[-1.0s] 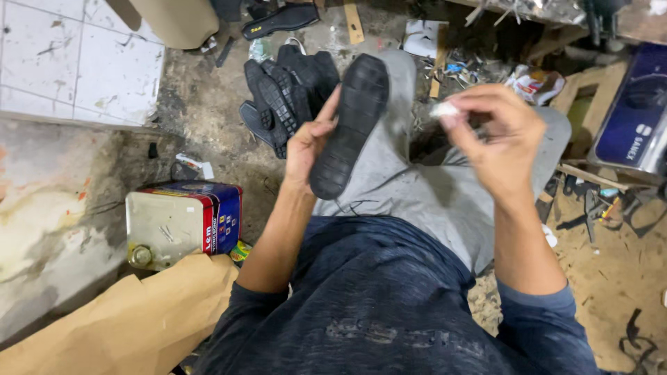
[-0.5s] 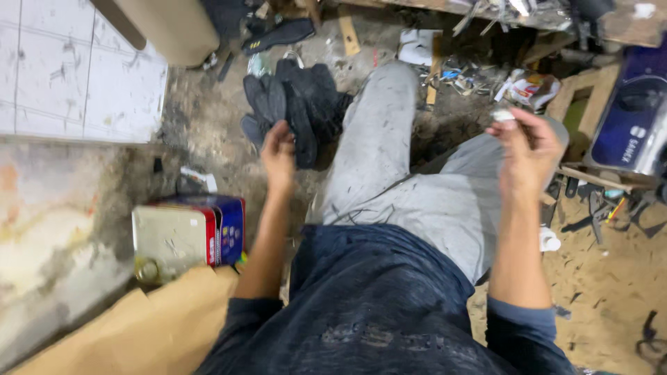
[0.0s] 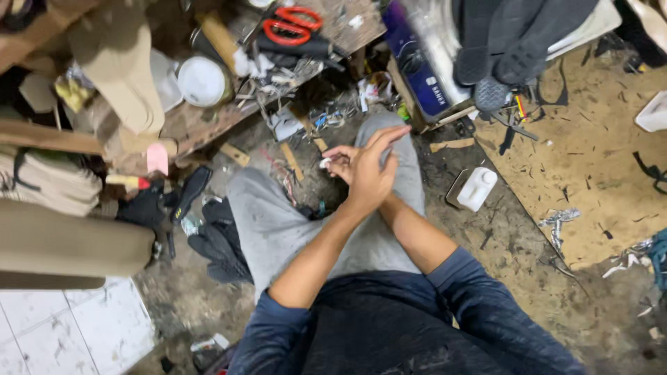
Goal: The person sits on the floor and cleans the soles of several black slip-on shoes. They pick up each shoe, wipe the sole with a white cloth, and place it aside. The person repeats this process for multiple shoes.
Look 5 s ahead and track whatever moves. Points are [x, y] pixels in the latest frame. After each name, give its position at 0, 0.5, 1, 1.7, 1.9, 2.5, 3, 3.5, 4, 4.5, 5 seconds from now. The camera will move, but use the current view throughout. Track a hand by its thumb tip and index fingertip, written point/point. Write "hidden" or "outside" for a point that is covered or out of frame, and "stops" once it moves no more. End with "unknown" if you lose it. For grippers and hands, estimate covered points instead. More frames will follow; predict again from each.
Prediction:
black shoe sole: [474, 42] [495, 19] [403, 63] [314, 252] [269, 256] [226, 244] [235, 239] stops
small white cloth: [325, 164] [311, 164] [321, 156] [334, 144] [398, 114] [459, 188] [468, 195] [486, 209] [402, 211] [365, 216] [352, 206]
white plastic bottle: [475, 190] [475, 190] [475, 190] [475, 190] [475, 190] [475, 190] [481, 181] [448, 189] [329, 229] [286, 230] [262, 218]
white bottle cap: [488, 178] [488, 178] [488, 178] [488, 178] [488, 178] [488, 178] [496, 169] [444, 157] [311, 199] [275, 184] [264, 188]
left hand: [391, 158]/[405, 129] [479, 72]/[487, 45] [386, 83]/[377, 42] [301, 244]/[314, 226] [262, 254]/[264, 242] [217, 251]/[191, 239] [226, 249]/[194, 234] [433, 183]/[472, 159] [370, 188]/[363, 162] [316, 156]/[311, 152] [276, 170]/[286, 158]
right hand: [323, 163]/[321, 153] [304, 159]/[300, 152] [310, 155]/[307, 144] [340, 148]/[337, 135] [400, 124]/[400, 108] [457, 182]/[464, 184] [481, 187]/[481, 187] [503, 216]/[492, 199] [412, 221]/[400, 204] [375, 222]/[364, 207] [358, 211]/[349, 198]

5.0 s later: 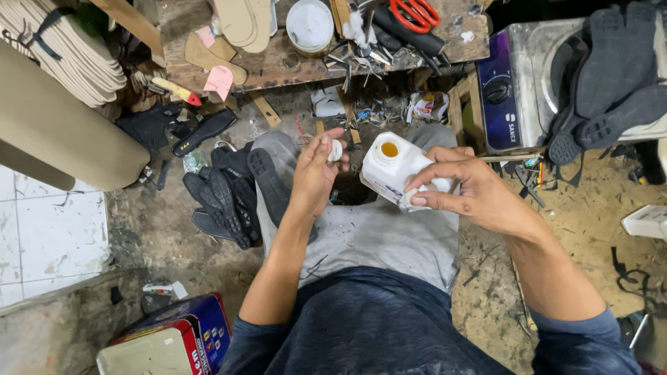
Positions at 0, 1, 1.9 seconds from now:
small white cloth: [411, 200] [360, 18] [336, 30]
white plastic bottle: [401, 172] [361, 75] [357, 63]
white bottle cap: [335, 150] [340, 106] hidden
left hand: [327, 140]/[340, 133] [350, 92]/[358, 80] [357, 94]/[368, 85]
right hand: [416, 207]/[410, 191] [358, 34]/[365, 39] [323, 21]/[343, 26]

